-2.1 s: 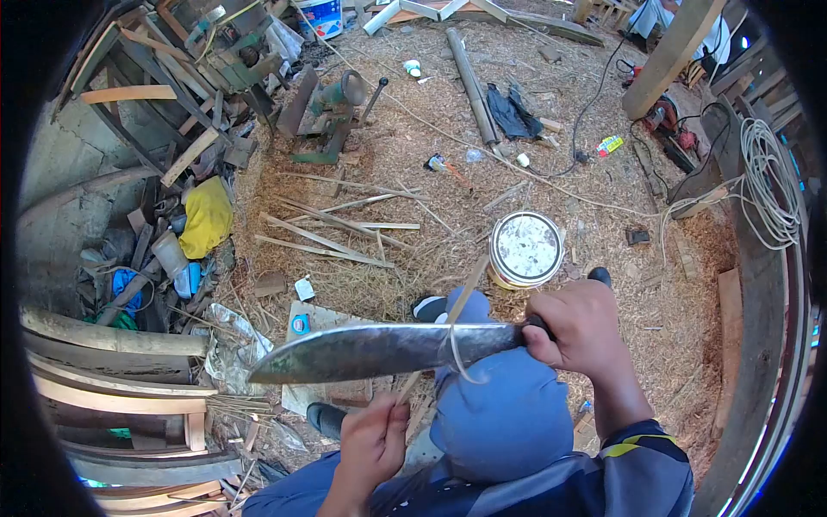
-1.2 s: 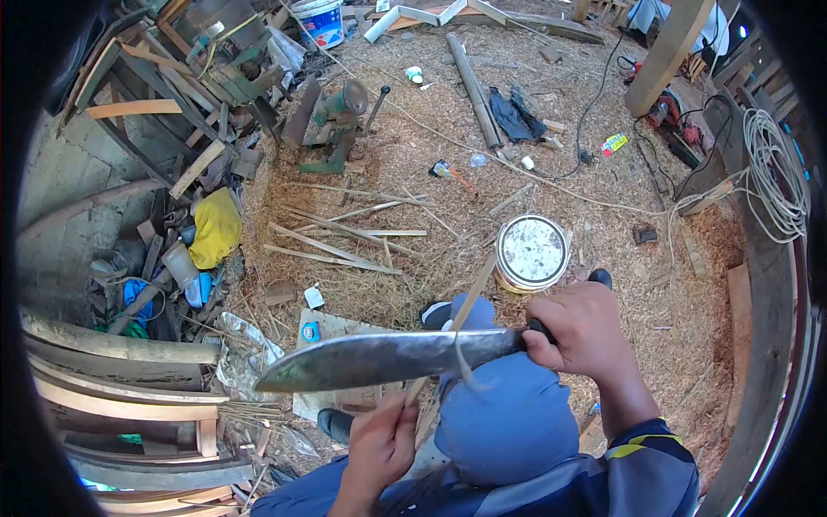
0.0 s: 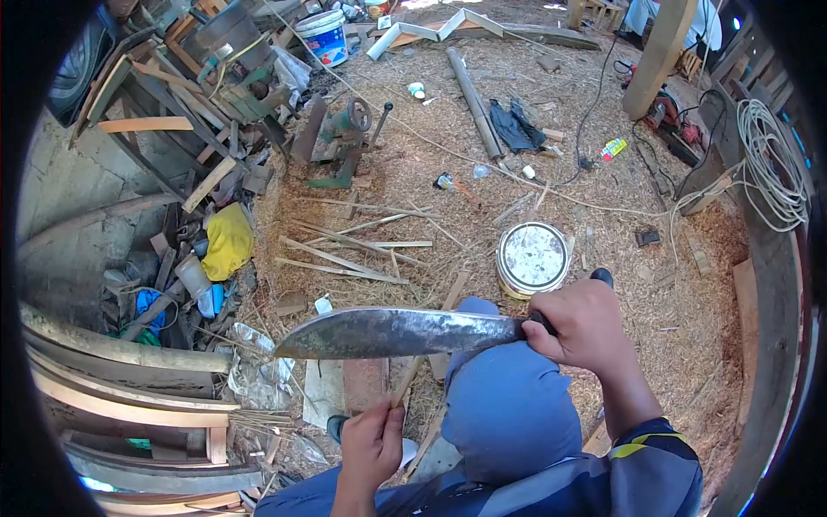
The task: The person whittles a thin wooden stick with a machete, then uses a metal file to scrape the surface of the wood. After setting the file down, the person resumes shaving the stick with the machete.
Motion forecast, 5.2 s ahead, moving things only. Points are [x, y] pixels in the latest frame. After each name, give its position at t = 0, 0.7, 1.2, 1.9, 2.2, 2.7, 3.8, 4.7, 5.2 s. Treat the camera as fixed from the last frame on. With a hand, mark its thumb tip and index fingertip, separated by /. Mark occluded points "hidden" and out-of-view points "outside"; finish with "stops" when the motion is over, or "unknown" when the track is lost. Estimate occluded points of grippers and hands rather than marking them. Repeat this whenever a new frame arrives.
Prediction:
machete with black handle: [439, 331] [425, 347] [419, 222] [106, 322] [94, 326] [129, 283] [137, 238] [145, 304] [303, 246]
thin wooden stick: [408, 377] [421, 380] [365, 388] [249, 483] [250, 489] [261, 467] [269, 467] [290, 469] [321, 432]
left hand: [399, 411]/[400, 411] [412, 405]/[410, 402] [365, 415]/[382, 430] [254, 485]/[289, 503] [250, 485]/[292, 502] [258, 472]/[279, 472] [260, 463]/[280, 474] [290, 462]/[305, 460] [326, 439]/[340, 446]
right hand: [517, 330]/[544, 322] [505, 338]/[535, 325] [514, 304]/[530, 314] [159, 391]/[185, 390] [157, 403]/[181, 397] [189, 364]/[207, 358] [184, 335]/[201, 323] [197, 385]/[207, 364] [380, 309]/[421, 320]

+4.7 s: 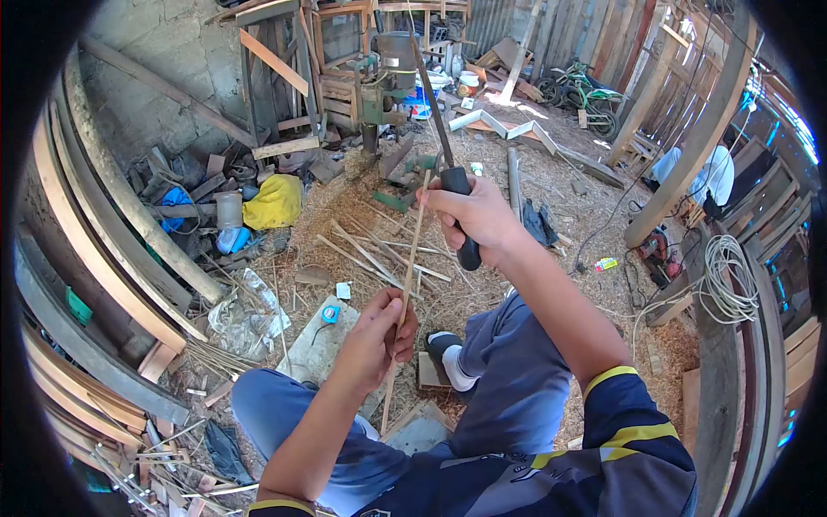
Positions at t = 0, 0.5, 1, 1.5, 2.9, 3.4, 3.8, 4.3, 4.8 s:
machete with black handle: [446, 145] [487, 184] [465, 268] [474, 287] [483, 278] [493, 275] [487, 278] [497, 275] [493, 275]
thin wooden stick: [404, 300] [425, 294] [495, 261] [510, 270] [488, 294] [475, 304] [514, 266] [493, 302] [496, 296]
left hand: [401, 299]/[408, 305] [426, 300]/[430, 312] [483, 280]/[487, 297] [490, 299]/[486, 309] [484, 303]/[479, 315] [465, 324]/[462, 338] [499, 291]/[491, 304] [487, 316]/[483, 323] [493, 307]/[488, 312]
right hand: [424, 197]/[423, 197] [515, 217]/[511, 247] [518, 280]/[529, 282] [525, 284]/[539, 282] [535, 278]/[543, 283] [540, 280]/[549, 285] [533, 279]/[542, 284] [544, 279]/[549, 283] [540, 281]/[548, 287]

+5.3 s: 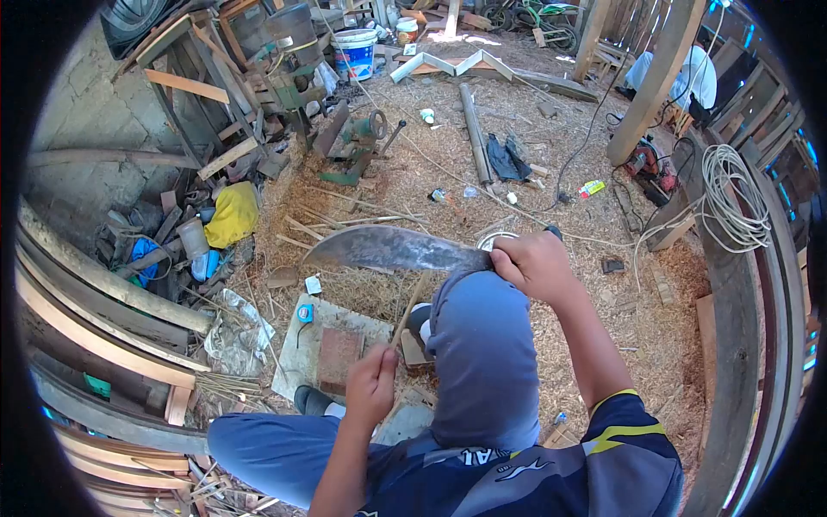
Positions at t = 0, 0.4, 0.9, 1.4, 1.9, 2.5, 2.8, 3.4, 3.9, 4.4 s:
machete with black handle: [432, 252] [416, 262] [428, 254] [414, 261] [440, 242] [421, 252] [419, 252] [422, 249] [445, 196] [433, 219]
thin wooden stick: [401, 326] [427, 281] [398, 321] [434, 249] [386, 324] [398, 301] [390, 306] [388, 334] [378, 305] [386, 300]
left hand: [394, 350]/[397, 351] [424, 294]/[421, 290] [397, 340]/[395, 337] [419, 287]/[416, 293] [381, 342]/[378, 341] [391, 330]/[388, 325] [387, 327]/[385, 322] [385, 353]/[383, 347] [382, 320]/[378, 317] [389, 311]/[390, 309]
right hand: [491, 255]/[503, 259] [477, 259]/[494, 262] [488, 256]/[499, 260] [474, 261]/[488, 261] [497, 253]/[506, 260] [479, 258]/[494, 261] [479, 258]/[492, 261] [481, 257]/[492, 262] [483, 228]/[489, 249] [480, 245]/[484, 256]

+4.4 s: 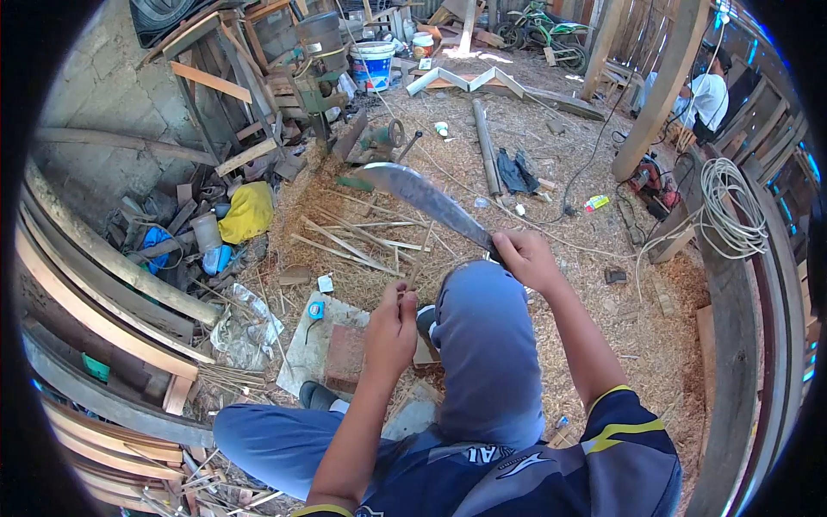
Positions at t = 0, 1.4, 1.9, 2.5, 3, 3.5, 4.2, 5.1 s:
machete with black handle: [452, 215] [441, 247] [439, 249] [437, 248] [432, 251] [440, 248] [439, 248] [432, 247]
thin wooden stick: [407, 284] [430, 276] [426, 284] [437, 267] [423, 282] [412, 321] [415, 301] [418, 292]
left hand: [410, 293]/[409, 293] [420, 290]/[423, 304] [418, 300]/[422, 310] [427, 286]/[430, 290] [415, 300]/[418, 305] [405, 333]/[411, 347] [409, 316]/[415, 331] [409, 308]/[418, 320]

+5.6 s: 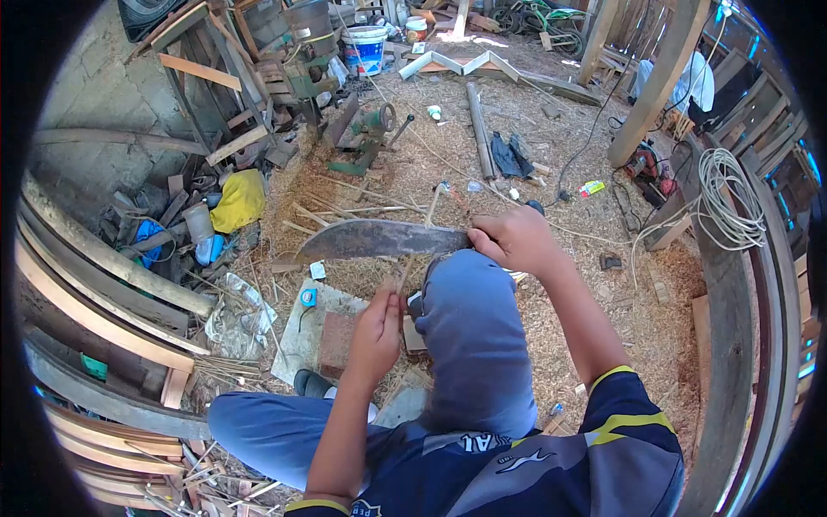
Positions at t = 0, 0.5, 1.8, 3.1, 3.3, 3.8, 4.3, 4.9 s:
machete with black handle: [419, 238] [415, 238] [425, 243] [435, 232] [422, 237] [434, 232] [428, 235] [425, 235]
thin wooden stick: [404, 275] [415, 257] [404, 279] [400, 302] [423, 261] [393, 298] [411, 275] [427, 250]
left hand: [396, 297]/[403, 306] [407, 270]/[415, 276] [400, 303]/[400, 305] [395, 325]/[395, 326] [413, 281]/[414, 285] [387, 320]/[387, 318] [403, 298]/[404, 297] [421, 265]/[418, 262]

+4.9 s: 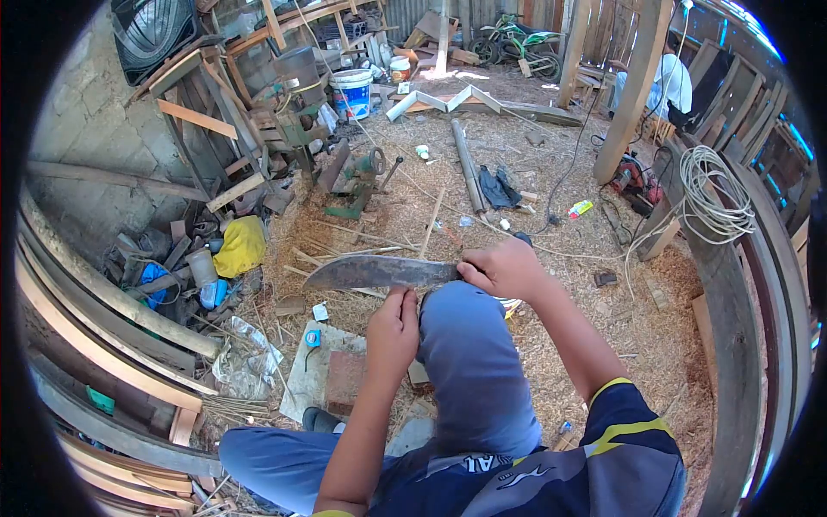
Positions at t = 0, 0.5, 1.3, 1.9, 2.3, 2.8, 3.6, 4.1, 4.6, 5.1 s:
thin wooden stick: [416, 284] [404, 301] [409, 292] [400, 308] [399, 315] [413, 285] [404, 288] [388, 319] [388, 321] [395, 296]
left hand: [411, 298]/[409, 296] [401, 319]/[399, 318] [406, 306]/[404, 307] [399, 327]/[396, 324] [398, 337]/[396, 338] [407, 298]/[406, 295] [402, 300]/[404, 300] [386, 341]/[384, 342] [385, 340]/[383, 335] [392, 318]/[390, 315]

